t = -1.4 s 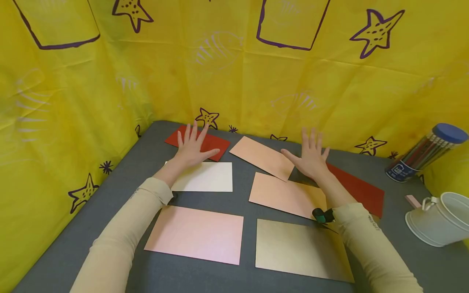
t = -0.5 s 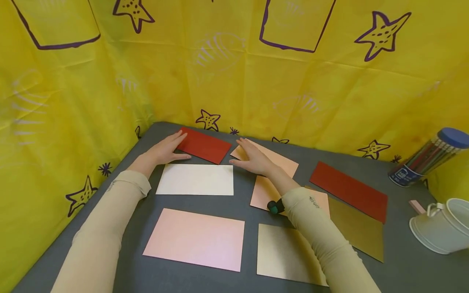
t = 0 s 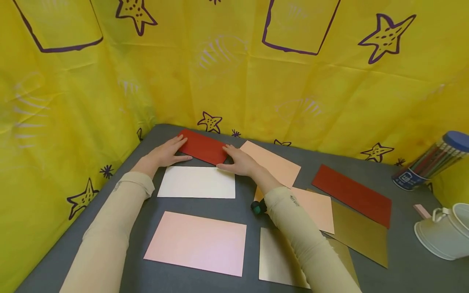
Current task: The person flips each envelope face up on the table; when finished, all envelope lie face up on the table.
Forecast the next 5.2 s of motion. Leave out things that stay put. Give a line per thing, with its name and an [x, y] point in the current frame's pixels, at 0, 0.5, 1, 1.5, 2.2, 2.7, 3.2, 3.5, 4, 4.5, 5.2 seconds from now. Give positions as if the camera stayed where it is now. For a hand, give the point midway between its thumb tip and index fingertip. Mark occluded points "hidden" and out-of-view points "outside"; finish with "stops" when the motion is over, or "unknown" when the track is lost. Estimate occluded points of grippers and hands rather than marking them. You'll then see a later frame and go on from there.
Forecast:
bright red envelope: [204, 147] [204, 147] [203, 147] [203, 144] [194, 144] stops
right hand: [216, 157] [216, 159] [216, 162] [223, 153] [222, 145] [219, 151] [218, 147] [217, 148] [214, 151] [214, 154] [249, 154]

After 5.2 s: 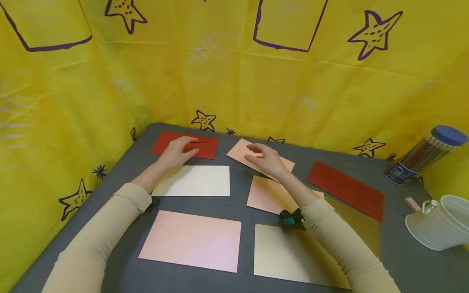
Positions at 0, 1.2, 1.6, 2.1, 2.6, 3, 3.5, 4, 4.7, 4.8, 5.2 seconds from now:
peach envelope with round seal: [261, 160] [262, 160] [262, 159] [262, 160] [262, 160] [263, 160] [265, 159] [266, 158] [261, 150] [258, 150] [254, 152]
left hand: [194, 146] [233, 155] [236, 155] [234, 154] [233, 154] [234, 154] [234, 152] [233, 147] [228, 151] [226, 150] [221, 152]
right hand: [243, 151] [279, 172] [279, 173] [279, 173] [278, 174] [279, 173] [283, 169] [287, 168] [284, 162] [283, 161] [279, 160]

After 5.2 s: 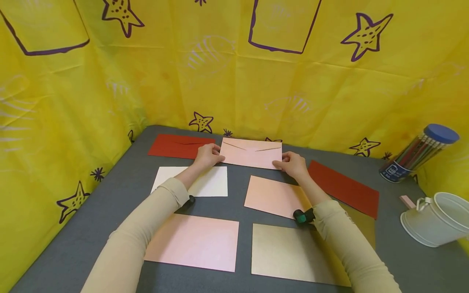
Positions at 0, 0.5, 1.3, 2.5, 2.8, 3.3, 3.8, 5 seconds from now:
dark red envelope: [344, 188] [344, 188] [344, 188] [344, 188] [344, 188] [339, 183] stops
left hand: [219, 153] [218, 154] [222, 158] [288, 176] [301, 179] [305, 177] stops
right hand: [276, 160] [275, 162] [279, 164] [349, 182] [357, 191] [355, 197] [351, 197] [356, 199]

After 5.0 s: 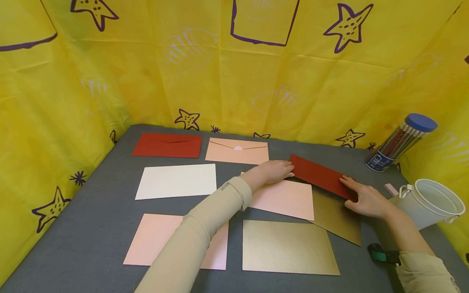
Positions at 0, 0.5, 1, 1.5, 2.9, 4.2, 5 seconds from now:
dark red envelope: [322, 177] [326, 174] [325, 172] [317, 160] [310, 161] stops
left hand: [293, 172] [291, 166] [288, 161] [282, 160] [261, 163] [213, 172] [157, 186]
right hand: [342, 191] [347, 185] [348, 185] [344, 172] [340, 169] [293, 155] [208, 184]

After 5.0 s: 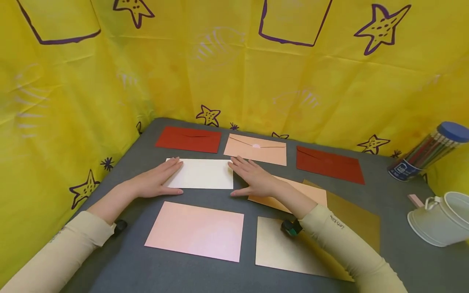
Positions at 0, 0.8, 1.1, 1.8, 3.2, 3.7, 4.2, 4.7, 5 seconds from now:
white envelope: [199, 173] [201, 173] [201, 169] [196, 163] [172, 169] stops
left hand: [178, 177] [176, 176] [175, 172] [163, 166] [134, 168] [134, 168] [136, 167] [180, 165] [216, 174]
right hand: [227, 179] [223, 178] [223, 176] [225, 175] [200, 179] [201, 180] [204, 181] [235, 178] [262, 181]

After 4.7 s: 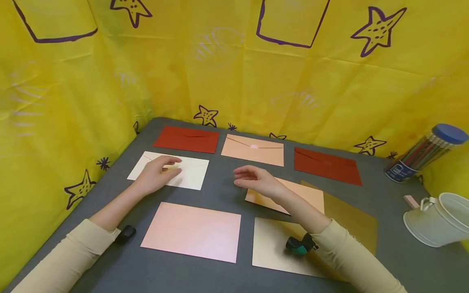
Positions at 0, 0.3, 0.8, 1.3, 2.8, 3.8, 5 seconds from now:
plain peach-pink envelope: [291, 195] [291, 195] [291, 195] [291, 195] [289, 193] [291, 193] [281, 181]
left hand: [177, 166] [213, 175] [244, 191] [255, 198] [254, 196] [255, 192] [237, 183]
right hand: [233, 178] [259, 181] [287, 196] [303, 201] [307, 209] [310, 209] [303, 202]

